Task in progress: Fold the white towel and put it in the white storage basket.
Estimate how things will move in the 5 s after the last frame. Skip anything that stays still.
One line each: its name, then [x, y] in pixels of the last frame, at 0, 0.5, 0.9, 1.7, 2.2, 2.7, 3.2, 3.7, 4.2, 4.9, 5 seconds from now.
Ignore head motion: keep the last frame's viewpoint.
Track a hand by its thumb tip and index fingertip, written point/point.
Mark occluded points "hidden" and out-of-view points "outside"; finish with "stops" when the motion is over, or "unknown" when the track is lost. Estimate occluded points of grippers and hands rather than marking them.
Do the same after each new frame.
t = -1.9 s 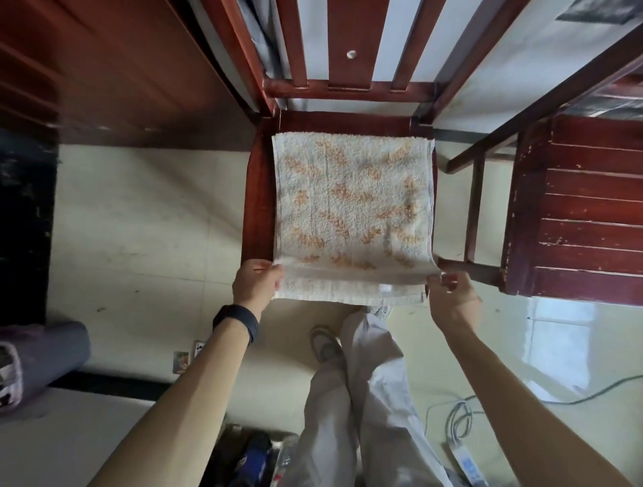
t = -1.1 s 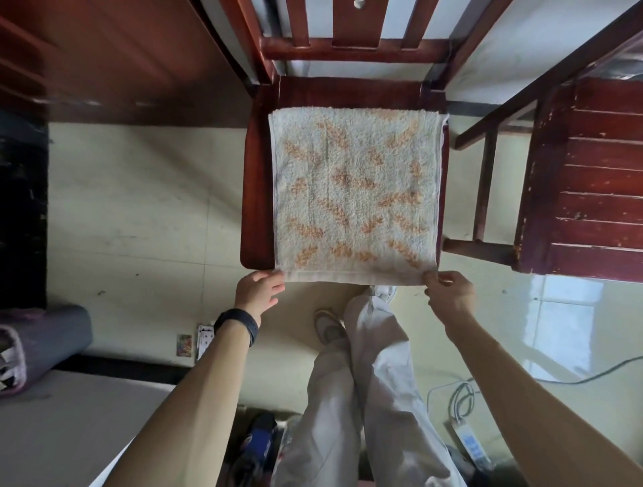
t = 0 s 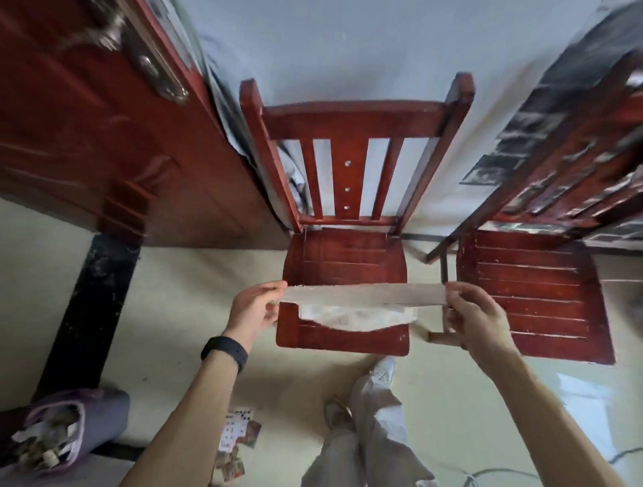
white towel with orange leaf pattern: [360, 304] [383, 268] [387, 257] [363, 223] [354, 307] [356, 293] [355, 291] [353, 292] [352, 290] [366, 283] [365, 281]
left hand: [283, 293]/[287, 285] [288, 242]/[282, 230] [278, 234]/[264, 240] [285, 232]/[281, 234] [291, 358]/[290, 358] [307, 299]/[305, 295] [310, 264]/[308, 265] [308, 263]/[303, 264] [337, 288]/[328, 268] [352, 278]/[386, 263] [351, 287]/[360, 263]
right hand: [445, 297]/[443, 288] [504, 252]/[506, 244] [522, 253]/[515, 246] [450, 232]/[448, 231] [418, 359]/[414, 360] [415, 306]/[416, 307] [407, 271]/[407, 274] [402, 269]/[403, 270] [371, 280]/[379, 262] [375, 334]/[386, 327] [377, 331]/[385, 328]

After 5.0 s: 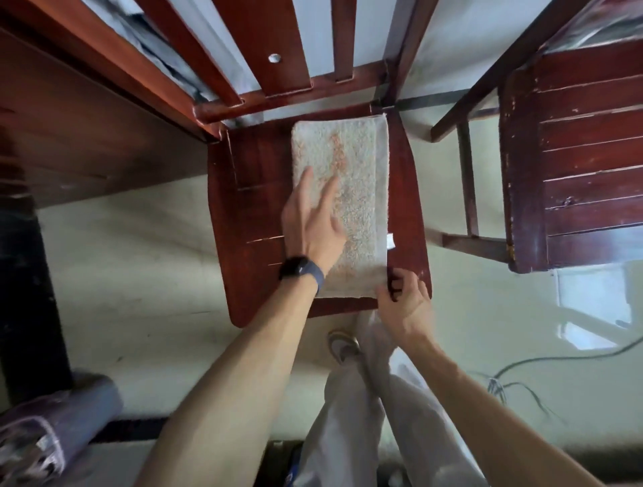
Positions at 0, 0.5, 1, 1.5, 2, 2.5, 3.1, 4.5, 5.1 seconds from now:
white towel with orange leaf pattern: [347, 206] [341, 212] [343, 284] [338, 266] [340, 241] [339, 239] [358, 233] hidden hidden
left hand: [324, 222]/[333, 177] [302, 286]/[299, 293] [308, 367]/[310, 364] [310, 320]/[303, 315] [287, 208]/[286, 210] [291, 209]/[277, 209] [308, 238]/[304, 223] unknown
right hand: [380, 282]/[392, 271] [377, 283]/[383, 279] [399, 352]/[416, 347] [393, 313]/[388, 299] [376, 192]/[379, 198] [368, 200]/[386, 202] [403, 240]/[409, 223] unknown

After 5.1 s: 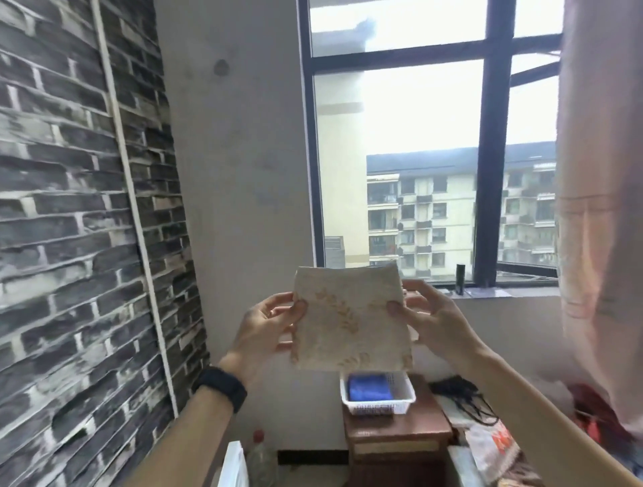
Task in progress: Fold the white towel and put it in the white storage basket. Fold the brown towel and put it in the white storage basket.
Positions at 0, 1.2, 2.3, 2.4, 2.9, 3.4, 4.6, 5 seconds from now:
white towel with orange leaf pattern: [351, 318] [372, 260] [369, 381] [369, 381] [367, 373] [368, 381] hidden hidden
left hand: [311, 302]/[302, 297] [355, 257]/[354, 256] [353, 371]/[352, 378] [352, 372]/[352, 378] [361, 377]/[360, 369] [363, 385]/[361, 374] [262, 353]/[253, 356] [172, 475]/[140, 478]
right hand: [388, 307]/[388, 289] [386, 255]/[385, 249] [381, 375]/[384, 378] [381, 375]/[384, 379] [375, 378]/[372, 369] [375, 382]/[375, 376] [278, 319]/[268, 323] [204, 389]/[181, 398]

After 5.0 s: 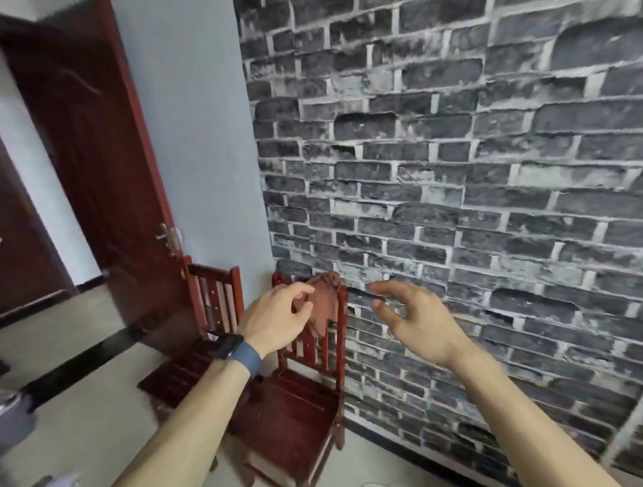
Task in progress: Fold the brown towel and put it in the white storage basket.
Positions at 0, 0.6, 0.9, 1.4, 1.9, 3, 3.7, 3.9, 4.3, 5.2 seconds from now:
brown towel: [323, 301] [323, 301] [323, 301] [323, 301] [319, 301] [198, 275] [150, 250] [153, 241] [167, 231] [204, 245]
left hand: [311, 301]/[316, 287] [257, 242]/[261, 232] [261, 234]/[265, 226] [270, 260]/[274, 254] [274, 285]/[277, 267] [199, 251]/[200, 247] [145, 215]/[142, 214] [149, 199]/[138, 202] [152, 189]/[141, 200] [191, 258]/[200, 267]
right hand: [374, 300]/[366, 288] [310, 242]/[308, 235] [313, 229]/[311, 225] [314, 265]/[330, 267] [324, 283]/[334, 285] [212, 244]/[215, 239] [161, 214]/[163, 212] [165, 203]/[167, 200] [176, 211]/[180, 210] [182, 209]/[183, 197]

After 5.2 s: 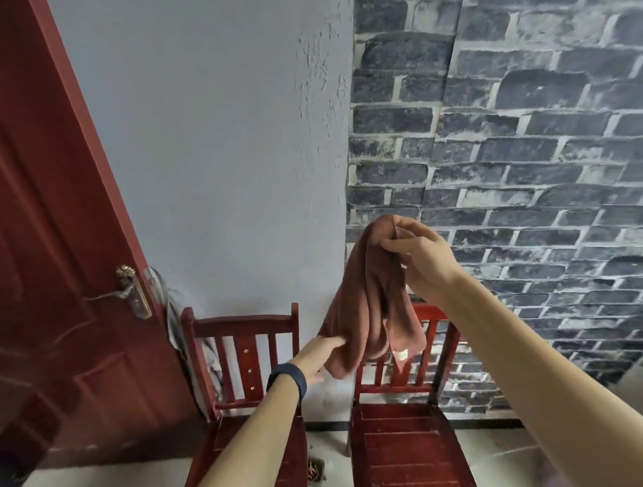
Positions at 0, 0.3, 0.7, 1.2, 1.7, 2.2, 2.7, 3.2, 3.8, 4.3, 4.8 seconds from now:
brown towel: [372, 299] [380, 313] [396, 353] [368, 336] [396, 349] [423, 355] [450, 455] [436, 485] [410, 448] [406, 465] [407, 460]
left hand: [356, 330]/[341, 336] [347, 319]/[341, 358] [355, 357]/[353, 367] [323, 282]/[322, 281] [333, 289]/[320, 277] [354, 312]/[350, 303] [373, 440]/[371, 429] [369, 434]/[364, 436] [361, 401]/[358, 397] outside outside
right hand: [382, 247]/[382, 224] [399, 258]/[403, 236] [416, 280]/[421, 267] [476, 318]/[480, 324] [468, 313]/[479, 304] [505, 335]/[499, 320] [537, 457]/[539, 444] [496, 447]/[494, 434] [441, 414]/[443, 400] outside outside

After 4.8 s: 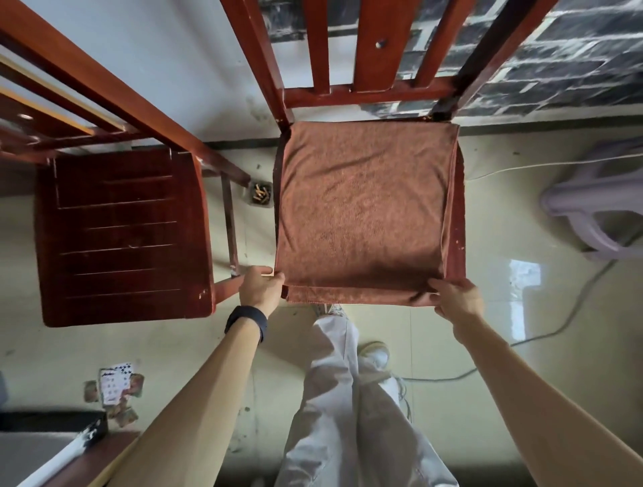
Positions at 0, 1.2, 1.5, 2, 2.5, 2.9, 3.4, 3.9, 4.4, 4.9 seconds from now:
brown towel: [365, 211] [417, 275] hidden hidden [466, 232] [416, 137] [371, 210] [365, 253] [361, 243] [360, 241]
left hand: [284, 273]/[277, 277] [227, 266]/[219, 251] unknown
right hand: [429, 281]/[437, 283] [617, 271]/[628, 260] unknown

